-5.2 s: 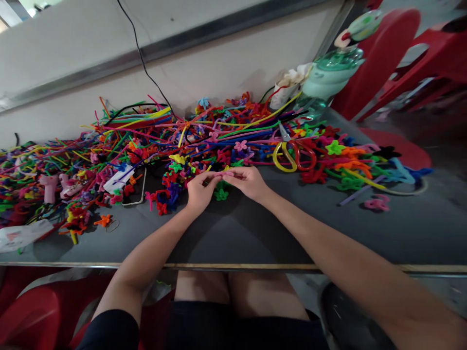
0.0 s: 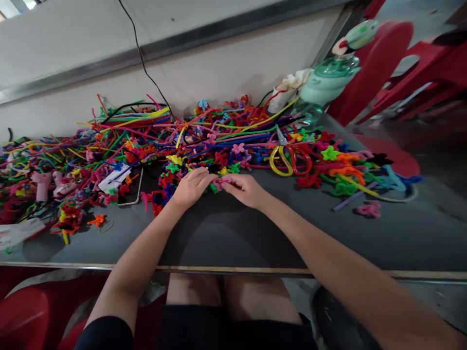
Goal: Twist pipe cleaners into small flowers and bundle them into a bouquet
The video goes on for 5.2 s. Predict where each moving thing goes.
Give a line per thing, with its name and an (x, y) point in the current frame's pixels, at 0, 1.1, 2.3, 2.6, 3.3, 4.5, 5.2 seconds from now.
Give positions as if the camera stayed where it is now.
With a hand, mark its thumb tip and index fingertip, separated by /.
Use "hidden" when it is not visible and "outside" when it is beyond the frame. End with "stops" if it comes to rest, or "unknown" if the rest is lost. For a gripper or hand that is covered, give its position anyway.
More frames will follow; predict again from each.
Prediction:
pink pipe cleaner flower: (221, 182) (224, 181) (224, 181) (223, 181) (222, 178) (217, 173) (221, 175)
left hand: (210, 182)/(218, 175) (216, 180)/(213, 180) (217, 181)/(215, 189) (215, 174)/(215, 183) (214, 177)/(215, 181) (212, 177)/(211, 163) (215, 179)/(215, 173)
right hand: (220, 183)/(220, 190) (221, 183)/(221, 189) (220, 185)/(222, 191) (221, 182)/(221, 188) (220, 178)/(219, 185) (217, 175)/(214, 182) (220, 179)/(217, 180)

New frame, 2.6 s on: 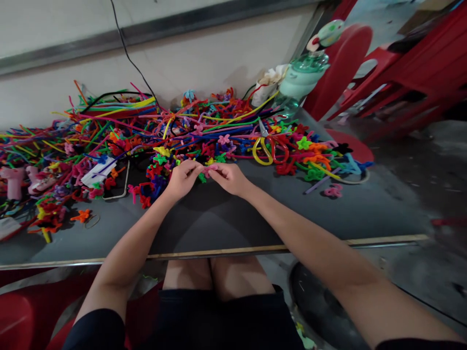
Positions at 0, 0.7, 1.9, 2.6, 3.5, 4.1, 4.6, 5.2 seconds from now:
pink pipe cleaner flower: (209, 170) (208, 168) (204, 164) (208, 166) (204, 169) (213, 177) (212, 175) (215, 179)
left hand: (202, 164)/(202, 173) (201, 167)/(202, 172) (200, 168)/(198, 154) (202, 170)/(202, 163) (202, 166)/(203, 169) (213, 175)/(211, 178) (212, 177)/(215, 180) (215, 181)/(217, 179)
right hand: (207, 171)/(208, 178) (207, 168)/(206, 175) (204, 165)/(201, 173) (207, 169)/(204, 171) (213, 164)/(208, 166) (210, 165)/(210, 172) (216, 160)/(211, 162) (211, 167)/(207, 168)

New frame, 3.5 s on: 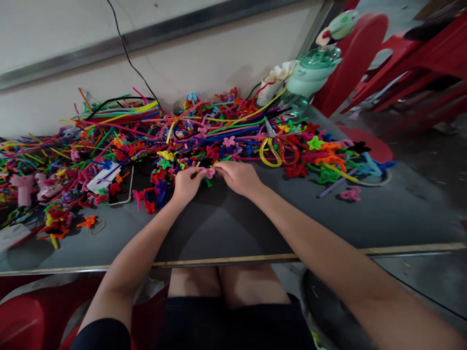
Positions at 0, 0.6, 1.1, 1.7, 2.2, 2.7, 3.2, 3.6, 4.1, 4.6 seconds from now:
pink pipe cleaner flower: (209, 173) (218, 182) (218, 180) (221, 184) (215, 179) (213, 175) (212, 171) (214, 179) (217, 186) (212, 174)
left hand: (206, 170)/(207, 173) (218, 180)/(216, 183) (217, 182)/(221, 185) (220, 186)/(222, 184) (216, 183)/(209, 178) (212, 176)/(210, 167) (210, 172)/(210, 170) (205, 177)/(211, 175) (208, 182)/(208, 188) (208, 175)/(207, 183)
right hand: (218, 168)/(212, 170) (215, 170)/(215, 176) (221, 164)/(216, 166) (216, 171)/(212, 173) (216, 175)/(208, 176) (217, 175)/(208, 176) (210, 172)/(210, 175) (210, 179)/(213, 186) (212, 187)/(217, 190) (212, 177)/(214, 181)

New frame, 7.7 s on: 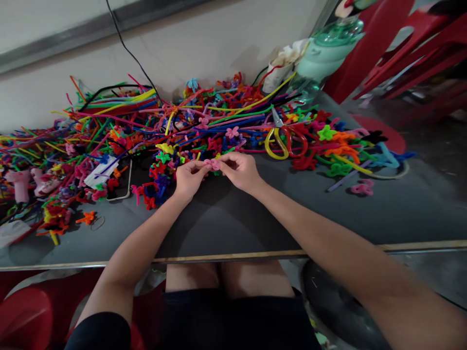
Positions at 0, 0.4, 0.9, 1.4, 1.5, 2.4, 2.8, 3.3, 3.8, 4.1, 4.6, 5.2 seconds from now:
pink pipe cleaner flower: (212, 164) (215, 163) (223, 181) (225, 194) (229, 195) (222, 185) (212, 159) (211, 162) (207, 161) (206, 161) (208, 163) (209, 166)
left hand: (213, 164)/(209, 166) (218, 167)/(216, 163) (226, 183)/(223, 182) (213, 162)/(252, 196) (213, 162)/(258, 193) (210, 163)/(244, 179) (208, 159)/(208, 158) (208, 161)/(206, 160) (206, 160)/(202, 161) (206, 161)/(203, 160) (208, 161)/(208, 161) (212, 164)/(211, 169)
right hand: (214, 163)/(214, 166) (215, 163)/(220, 168) (220, 172)/(221, 178) (218, 188)/(221, 190) (219, 189)/(223, 191) (217, 177)/(218, 179) (212, 161)/(214, 166) (210, 170)/(212, 177) (210, 169)/(211, 174) (211, 169)/(210, 170) (213, 167)/(210, 166) (213, 169)/(214, 172)

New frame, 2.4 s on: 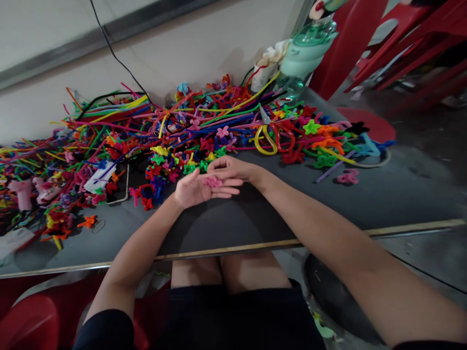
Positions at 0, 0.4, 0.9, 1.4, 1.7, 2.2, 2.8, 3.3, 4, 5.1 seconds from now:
pink pipe cleaner flower: (213, 182) (204, 158) (203, 161) (200, 160) (199, 161) (200, 162) (202, 166) (202, 167) stops
left hand: (200, 162)/(234, 175) (200, 159)/(201, 158) (200, 161)/(199, 160) (198, 160)/(195, 161) (198, 161)/(196, 160) (200, 161)/(200, 160) (204, 163)/(204, 168) (205, 163)/(204, 169) (207, 166)/(208, 173) (207, 165)/(208, 167)
right hand: (209, 175)/(211, 177) (204, 161)/(206, 165) (203, 169)/(206, 175) (203, 168)/(204, 173) (204, 168)/(203, 169) (206, 166)/(203, 165) (206, 167)/(208, 170) (208, 166)/(208, 171) (208, 165)/(208, 161) (205, 164)/(209, 165)

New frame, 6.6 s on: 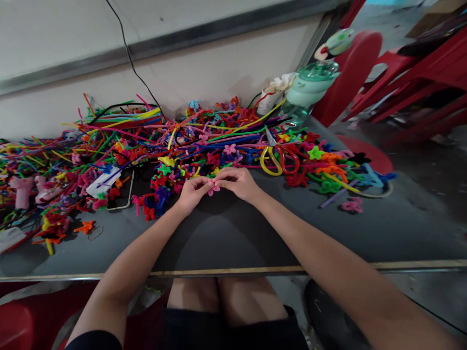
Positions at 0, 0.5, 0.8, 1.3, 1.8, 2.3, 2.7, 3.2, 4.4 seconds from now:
pink pipe cleaner flower: (213, 188) (213, 186) (212, 178) (207, 180) (211, 183) (209, 181) (211, 180) (212, 183) (207, 180)
left hand: (216, 182)/(216, 188) (214, 180)/(215, 185) (213, 177)/(214, 175) (209, 176)/(207, 178) (214, 180)/(210, 179) (212, 178)/(211, 180) (213, 180)/(212, 181) (216, 183)/(215, 185) (212, 179)/(211, 178)

